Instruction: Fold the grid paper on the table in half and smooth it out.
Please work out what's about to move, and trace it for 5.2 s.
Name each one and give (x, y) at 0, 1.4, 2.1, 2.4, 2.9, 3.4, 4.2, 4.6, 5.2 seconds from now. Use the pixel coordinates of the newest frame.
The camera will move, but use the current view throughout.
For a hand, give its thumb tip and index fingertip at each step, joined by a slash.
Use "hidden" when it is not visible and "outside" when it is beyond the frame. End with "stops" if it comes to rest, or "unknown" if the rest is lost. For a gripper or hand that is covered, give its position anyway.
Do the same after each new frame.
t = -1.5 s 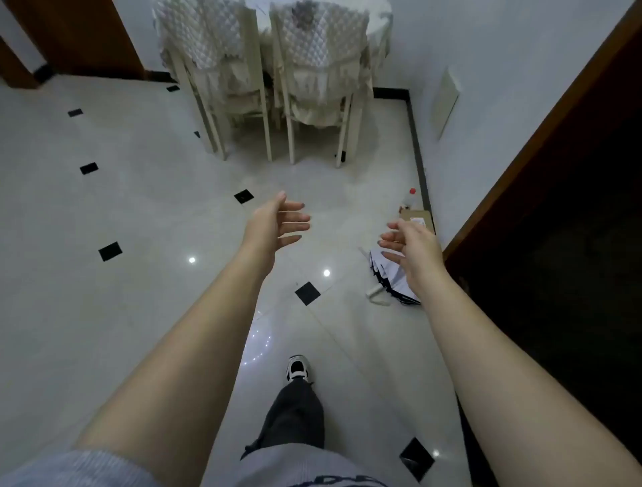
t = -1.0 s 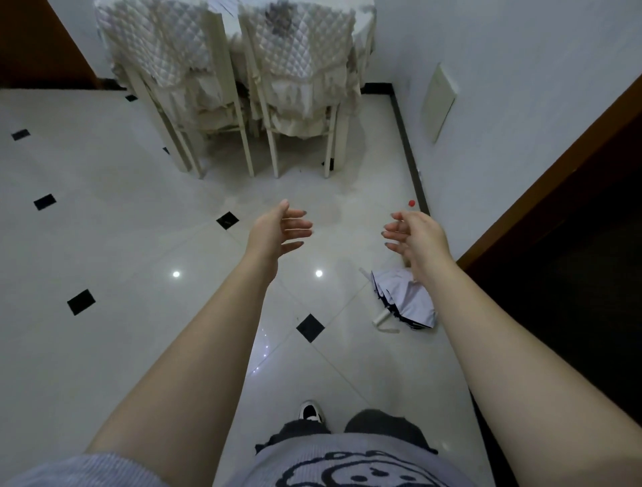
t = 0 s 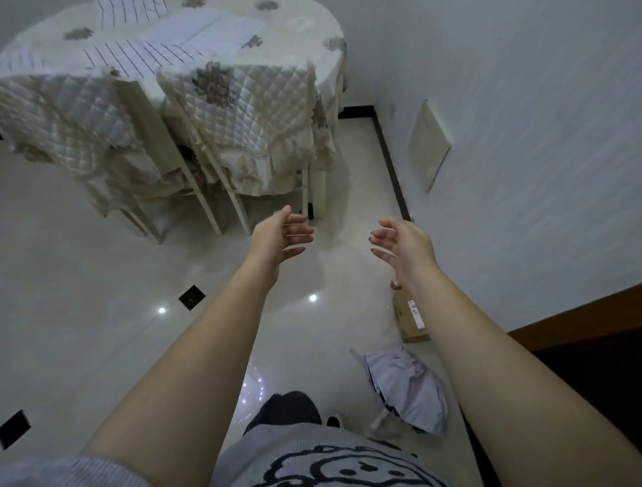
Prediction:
left hand: (288, 209)/(307, 222) (367, 34)/(377, 41) (366, 4)/(374, 9) outside outside outside outside (265, 24)/(246, 21) (255, 27)/(250, 30)
right hand: (385, 226)/(378, 226) (416, 60)/(412, 57) (411, 18)/(408, 15) outside outside outside outside (265, 20)/(246, 18) (264, 30)/(256, 30)

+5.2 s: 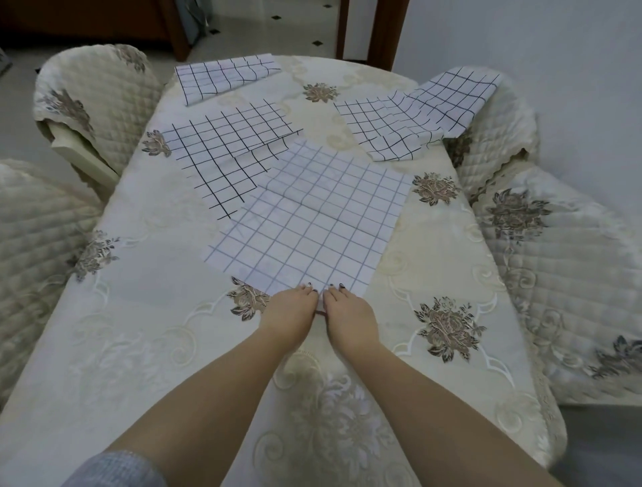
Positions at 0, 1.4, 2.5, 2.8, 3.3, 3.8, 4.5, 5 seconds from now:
white grid-patterned sheet: (319, 219) (363, 264) (350, 337) (352, 331) (346, 328) (347, 328) (350, 335) (349, 334)
left hand: (309, 300)/(314, 291) (253, 257)/(257, 251) (251, 290)/(251, 288) (264, 280)/(263, 287) (274, 272)/(275, 270) (254, 271)/(259, 269) (252, 317)/(252, 324) (270, 323)/(264, 321)
right hand: (332, 322)/(327, 304) (486, 286)/(489, 294) (457, 320)/(457, 324) (451, 309)/(451, 322) (434, 297)/(434, 298) (456, 306)/(453, 304) (436, 353)/(436, 354) (426, 351)/(429, 360)

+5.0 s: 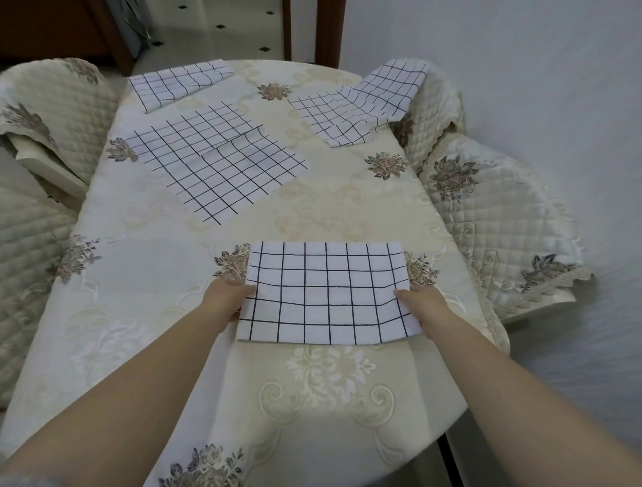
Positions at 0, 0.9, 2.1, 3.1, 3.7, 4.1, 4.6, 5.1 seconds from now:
white grid-patterned sheet: (327, 291) (339, 286) (384, 262) (403, 250) (405, 245) (407, 243) (410, 245) (407, 249)
left hand: (257, 289)/(251, 290) (261, 292)/(256, 289) (368, 318)/(364, 321) (440, 296)/(440, 304) (380, 269)/(377, 272) (354, 256)/(349, 257) (368, 271)/(369, 271) (374, 282)/(367, 282)
right hand: (392, 292)/(396, 300) (423, 287)/(424, 293) (415, 209)/(417, 210) (399, 181)/(391, 183) (427, 207)/(423, 202) (466, 251)/(466, 246) (455, 271)/(464, 272) (462, 274)/(469, 279)

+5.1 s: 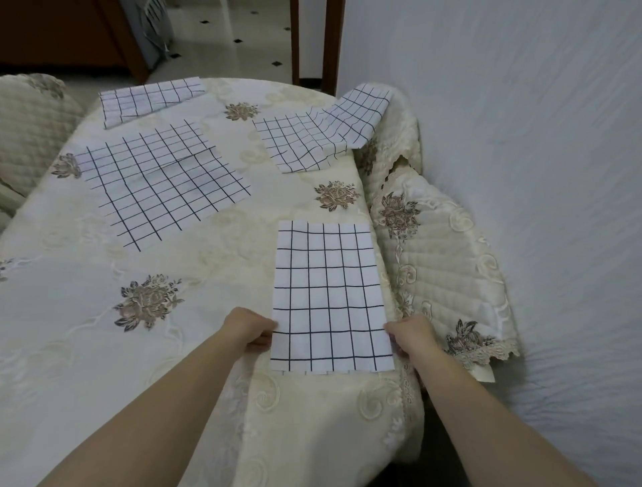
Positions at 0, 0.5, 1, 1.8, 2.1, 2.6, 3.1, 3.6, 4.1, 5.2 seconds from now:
left hand: (279, 330)/(273, 329) (253, 240)/(258, 243) (261, 231)/(268, 234) (288, 232)/(285, 227) (283, 227)/(282, 226) (275, 222)/(275, 222) (322, 257)/(315, 234) (313, 255)/(306, 232) (333, 276)/(323, 249) (306, 340)/(290, 305)
right hand: (386, 328)/(391, 335) (335, 240)/(332, 241) (293, 226)/(300, 217) (299, 222)/(298, 221) (306, 222)/(303, 213) (322, 232)/(315, 226) (345, 250)/(354, 229) (337, 244)/(346, 223) (329, 267)/(336, 242) (360, 338)/(374, 308)

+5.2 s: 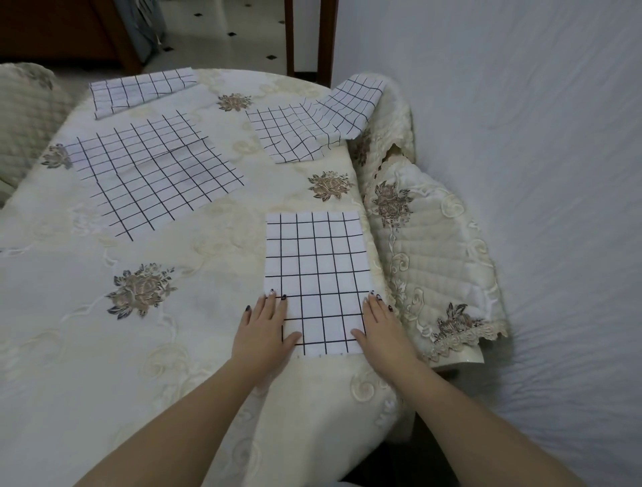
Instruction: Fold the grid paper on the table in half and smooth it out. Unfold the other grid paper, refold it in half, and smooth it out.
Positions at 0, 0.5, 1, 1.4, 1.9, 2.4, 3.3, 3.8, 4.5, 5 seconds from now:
left hand: (299, 326)/(283, 292) (276, 341)/(261, 308) (167, 324)/(186, 317) outside/(10, 438) outside outside outside outside outside (5, 219)/(20, 220)
right hand: (352, 324)/(367, 294) (375, 337)/(382, 307) (301, 295)/(297, 291) (149, 348)/(145, 345) outside outside outside outside (19, 292)/(4, 289) (71, 235)/(67, 232)

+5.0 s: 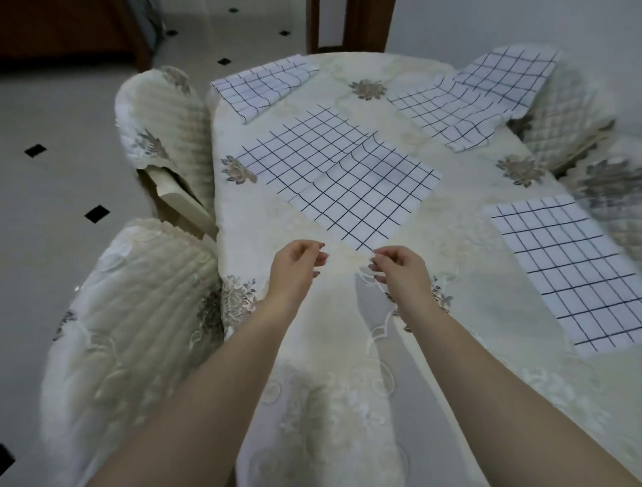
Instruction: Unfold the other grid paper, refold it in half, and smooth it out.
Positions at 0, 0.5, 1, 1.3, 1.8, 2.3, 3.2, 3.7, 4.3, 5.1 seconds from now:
white grid-patterned sheet: (339, 173) (339, 173) (336, 177) (335, 185) (339, 203) (328, 216) (336, 168) (358, 156) (347, 190) (349, 281)
left hand: (314, 248)/(323, 248) (363, 239)/(360, 217) (360, 246)/(357, 222) (354, 241)/(360, 238) (363, 257)/(363, 263) (365, 257)/(368, 226) (251, 72)/(251, 52) (157, 69)/(165, 61) (140, 4)/(139, 9) (263, 178)/(260, 177)
right hand: (378, 257)/(374, 254) (367, 242)/(377, 217) (362, 246)/(375, 219) (370, 245)/(370, 236) (375, 271)/(372, 263) (391, 247)/(398, 264) (497, 168)/(516, 185) (593, 77)/(586, 98) outside/(571, 43) (422, 167)/(427, 170)

